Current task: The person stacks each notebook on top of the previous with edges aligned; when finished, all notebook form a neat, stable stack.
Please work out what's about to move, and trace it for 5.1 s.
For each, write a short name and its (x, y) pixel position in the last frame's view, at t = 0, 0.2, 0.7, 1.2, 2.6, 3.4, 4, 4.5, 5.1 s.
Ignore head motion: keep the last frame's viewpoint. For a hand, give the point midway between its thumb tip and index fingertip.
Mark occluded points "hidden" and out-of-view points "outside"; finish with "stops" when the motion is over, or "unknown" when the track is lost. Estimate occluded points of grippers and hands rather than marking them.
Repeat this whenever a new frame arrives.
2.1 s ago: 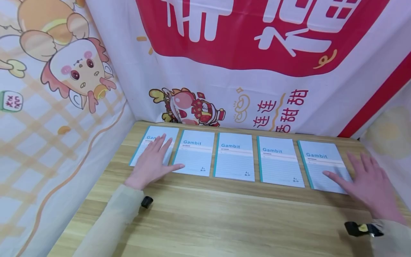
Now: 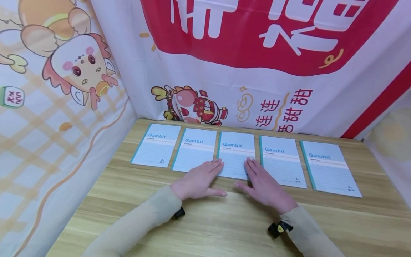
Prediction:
light blue Gambit notebook: (236, 154) (237, 155) (236, 159) (236, 165) (235, 170) (238, 171) stops
left hand: (221, 177) (222, 180) (222, 187) (221, 194) (209, 176) (213, 177) (216, 175) stops
right hand: (236, 173) (237, 174) (236, 180) (237, 187) (259, 181) (255, 186) stops

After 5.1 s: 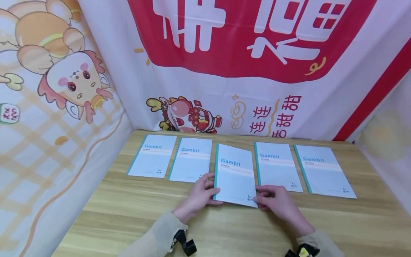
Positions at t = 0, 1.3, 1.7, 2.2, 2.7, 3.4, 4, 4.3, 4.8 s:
light blue Gambit notebook: (235, 175) (239, 164) (241, 163) (246, 162) (255, 163) (263, 164) (273, 161) (277, 158) (280, 159)
left hand: (215, 181) (218, 172) (219, 171) (224, 172) (231, 175) (239, 177) (249, 173) (253, 170) (257, 171)
right hand: (251, 193) (255, 183) (258, 181) (263, 179) (272, 180) (280, 181) (289, 177) (294, 174) (298, 174)

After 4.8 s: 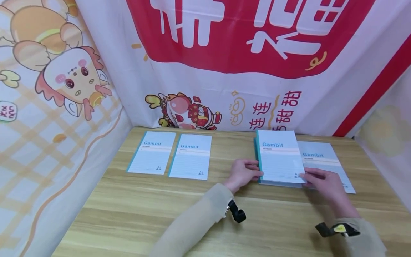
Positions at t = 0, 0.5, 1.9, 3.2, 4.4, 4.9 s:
left hand: (257, 168) (256, 170) (256, 173) (251, 167) (184, 156) (170, 165)
right hand: (298, 171) (296, 174) (294, 175) (297, 168) (265, 161) (245, 171)

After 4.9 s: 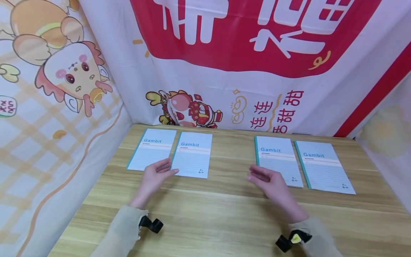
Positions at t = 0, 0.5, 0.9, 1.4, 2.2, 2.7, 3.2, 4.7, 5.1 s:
light blue Gambit notebook: (191, 154) (191, 154) (191, 154) (191, 154) (193, 159) (193, 159) (193, 161) (205, 148) (210, 147)
left hand: (170, 163) (169, 166) (169, 166) (169, 165) (171, 169) (171, 168) (171, 169) (183, 154) (187, 154)
right hand: (246, 170) (228, 174) (215, 168) (206, 167) (209, 172) (210, 172) (212, 171) (217, 168) (225, 167)

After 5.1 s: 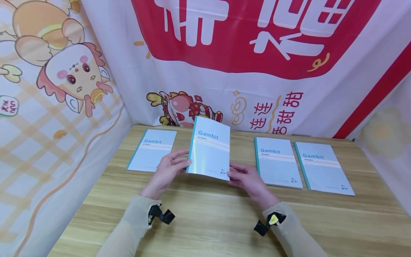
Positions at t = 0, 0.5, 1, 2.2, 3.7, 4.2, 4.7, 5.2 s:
light blue Gambit notebook: (210, 148) (219, 152) (231, 159) (262, 152) (280, 161) stops
left hand: (187, 155) (197, 160) (209, 168) (239, 162) (258, 169) stops
right hand: (225, 167) (235, 170) (248, 175) (280, 168) (298, 174) (294, 174) stops

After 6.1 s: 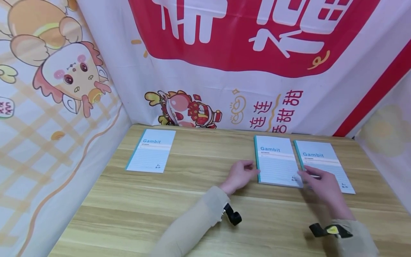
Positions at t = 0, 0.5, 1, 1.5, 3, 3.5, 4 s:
light blue Gambit notebook: (152, 150) (152, 150) (152, 150) (152, 150) (152, 149) (157, 155) (164, 162)
left hand: (253, 165) (233, 151) (199, 158) (159, 166) (143, 172) (149, 179) (156, 189)
right hand: (298, 167) (300, 152) (269, 156) (215, 178) (150, 177) (157, 183) (165, 194)

